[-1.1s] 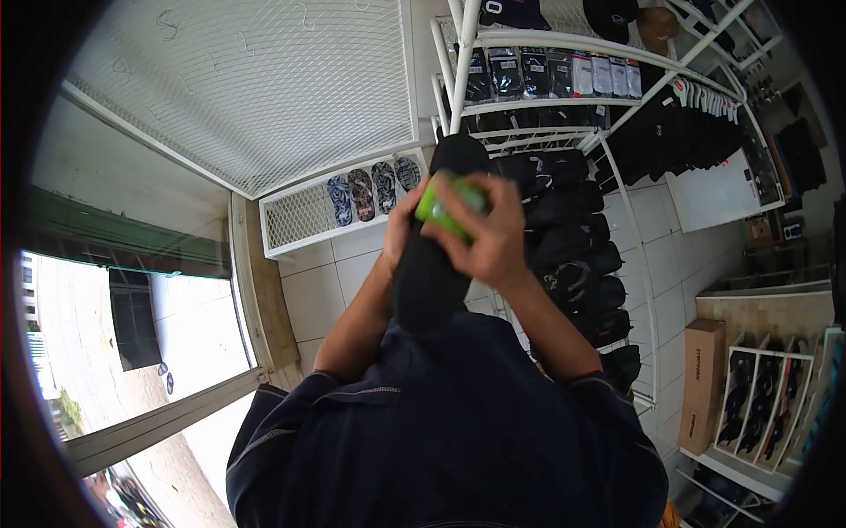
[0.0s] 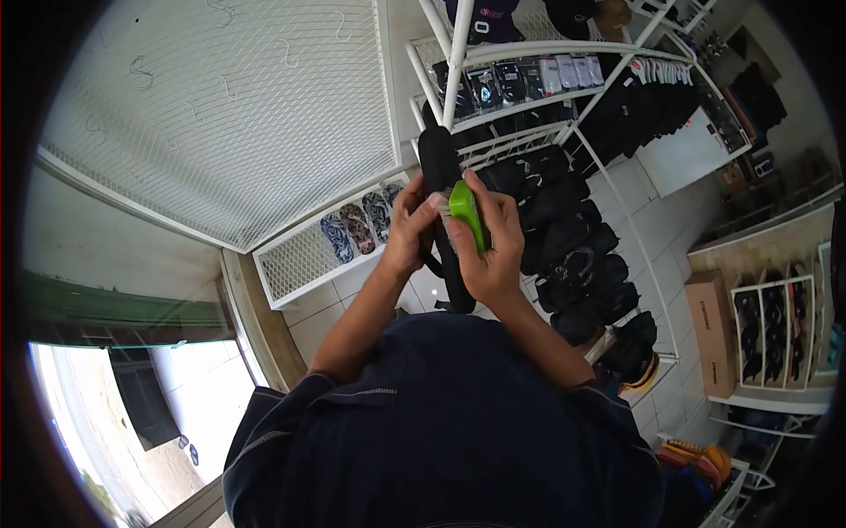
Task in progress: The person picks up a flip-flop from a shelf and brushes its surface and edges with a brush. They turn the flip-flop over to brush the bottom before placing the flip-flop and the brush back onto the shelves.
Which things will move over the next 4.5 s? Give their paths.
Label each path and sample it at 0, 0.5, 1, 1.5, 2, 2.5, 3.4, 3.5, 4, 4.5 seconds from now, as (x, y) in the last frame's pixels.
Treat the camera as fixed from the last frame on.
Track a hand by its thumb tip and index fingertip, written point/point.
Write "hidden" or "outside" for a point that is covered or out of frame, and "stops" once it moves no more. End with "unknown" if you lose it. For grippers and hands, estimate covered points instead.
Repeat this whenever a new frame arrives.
black flip-flop: (446, 222) (464, 230) (456, 219) (470, 211) (475, 210) (468, 209) (468, 208) (464, 200) (480, 194) (464, 178)
green scrub brush: (464, 214) (494, 188) (485, 208) (491, 218) (508, 207) (493, 208) (526, 203) (530, 225) (512, 244) (520, 220)
left hand: (440, 200)/(446, 172) (453, 215)/(461, 184) (446, 198)/(460, 180) (464, 185)/(478, 171) (459, 183)/(481, 171) (466, 190)/(477, 176) (443, 162)/(474, 155) (444, 161)/(473, 151) (472, 176)/(483, 158) (467, 232)/(482, 199)
right hand: (447, 223)/(470, 177) (474, 192)/(499, 158) (469, 212)/(493, 177) (474, 221)/(505, 187) (492, 202)/(519, 176) (486, 202)/(516, 170) (515, 199)/(536, 180) (528, 214)/(551, 193) (474, 268)/(524, 213) (499, 225)/(546, 190)

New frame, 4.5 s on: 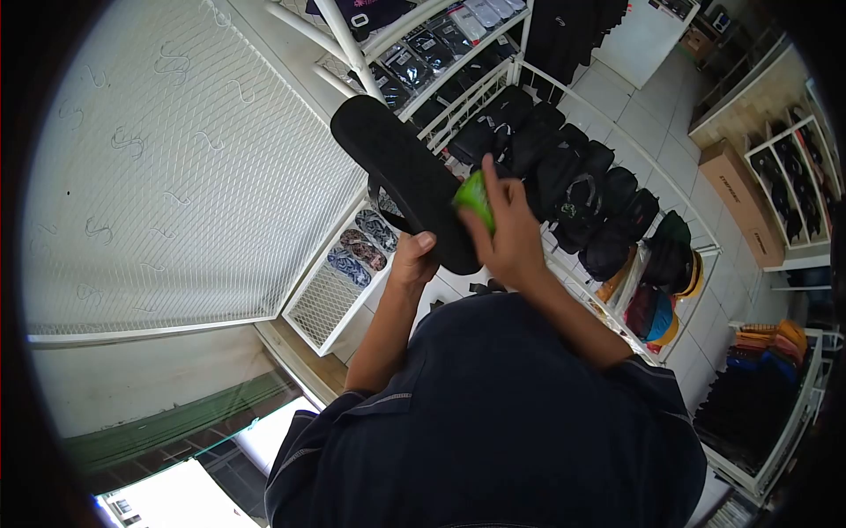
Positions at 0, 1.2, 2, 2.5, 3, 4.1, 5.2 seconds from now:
black flip-flop: (407, 181) (402, 182) (447, 197) (455, 211) (430, 196) (510, 212) (573, 219)
green scrub brush: (476, 201) (477, 202) (467, 135) (449, 185) (451, 191) (550, 147) (612, 216)
left hand: (431, 236)/(439, 189) (424, 235)/(431, 174) (430, 236)/(476, 207) (459, 228)/(467, 213) (403, 205)/(442, 198) (487, 210)/(523, 223) (579, 236)/(566, 233)
right hand: (457, 216)/(490, 156) (459, 222)/(480, 168) (449, 154)/(468, 99) (443, 212)/(428, 161) (441, 212)/(442, 160) (533, 148)/(549, 128) (597, 213)/(618, 219)

